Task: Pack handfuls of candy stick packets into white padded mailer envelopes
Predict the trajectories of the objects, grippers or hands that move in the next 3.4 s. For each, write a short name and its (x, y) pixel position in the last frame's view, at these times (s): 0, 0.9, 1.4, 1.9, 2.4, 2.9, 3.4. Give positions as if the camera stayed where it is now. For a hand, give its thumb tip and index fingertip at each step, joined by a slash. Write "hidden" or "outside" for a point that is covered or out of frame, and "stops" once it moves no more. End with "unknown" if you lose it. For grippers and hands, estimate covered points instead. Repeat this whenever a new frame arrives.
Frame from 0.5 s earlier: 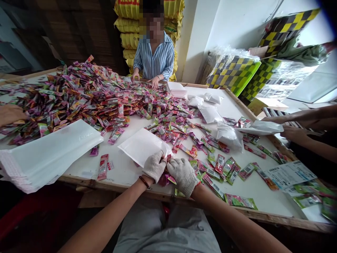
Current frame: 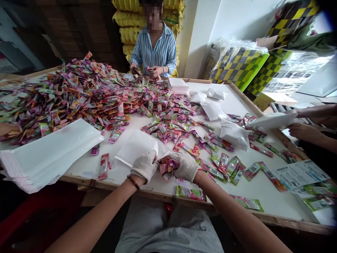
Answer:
white padded mailer envelope: (139, 149) (134, 152) (131, 153) (163, 147) (164, 135) (189, 164) (170, 177)
handful of candy stick packets: (167, 166) (163, 158) (161, 154) (174, 140) (172, 101) hidden hidden
left hand: (156, 162)/(157, 162) (163, 156)/(162, 158) (162, 156)/(163, 158) (158, 141)/(153, 144) (147, 114)/(146, 116) (175, 152)/(175, 154) (169, 148)/(166, 148)
right hand: (171, 171)/(167, 160) (165, 168)/(166, 158) (161, 160)/(162, 158) (176, 149)/(177, 149) (188, 108)/(196, 110) (197, 172)/(202, 180) (184, 177)/(183, 176)

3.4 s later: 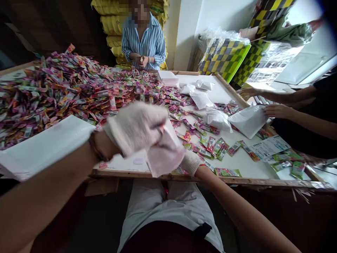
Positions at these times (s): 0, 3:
white padded mailer envelope: (164, 153) (147, 170)
left hand: (161, 127)/(159, 128) (119, 180)/(119, 168)

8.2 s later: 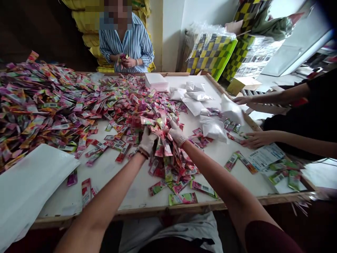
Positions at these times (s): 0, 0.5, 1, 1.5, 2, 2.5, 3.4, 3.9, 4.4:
large bunch of candy stick packets: (165, 139) (173, 172) (165, 144) (152, 159) stops
handful of candy stick packets: hidden hidden hidden hidden hidden hidden (148, 199) (139, 196) (146, 185)
left hand: (163, 129)/(157, 123) (162, 200)/(156, 167) (155, 166)/(152, 142) (138, 178)/(138, 171) (130, 177)/(130, 174) (140, 182)/(138, 177) (142, 199)/(150, 192) (136, 202)/(139, 188) (143, 187)/(147, 174)
right hand: (162, 129)/(164, 118) (189, 186)/(189, 156) (183, 158)/(183, 128) (188, 171)/(185, 162) (160, 173)/(162, 173) (172, 140)/(177, 138) (189, 165)/(189, 162) (182, 154)/(179, 147) (180, 158)/(181, 151)

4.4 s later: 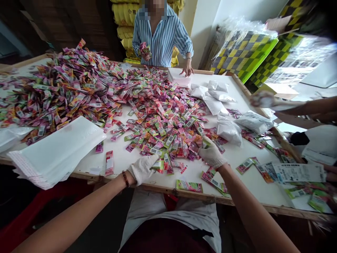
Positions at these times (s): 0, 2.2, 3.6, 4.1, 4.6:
handful of candy stick packets: (159, 164) (140, 131) (171, 142) (155, 146) (167, 155)
left hand: (157, 166)/(161, 156) (145, 135)/(143, 132) (179, 150)/(177, 143) (162, 157)/(158, 147) (164, 161)/(170, 150)
right hand: (194, 148)/(196, 142) (202, 148)/(208, 139) (186, 150)/(188, 146) (184, 144)/(185, 136) (194, 144)/(196, 146)

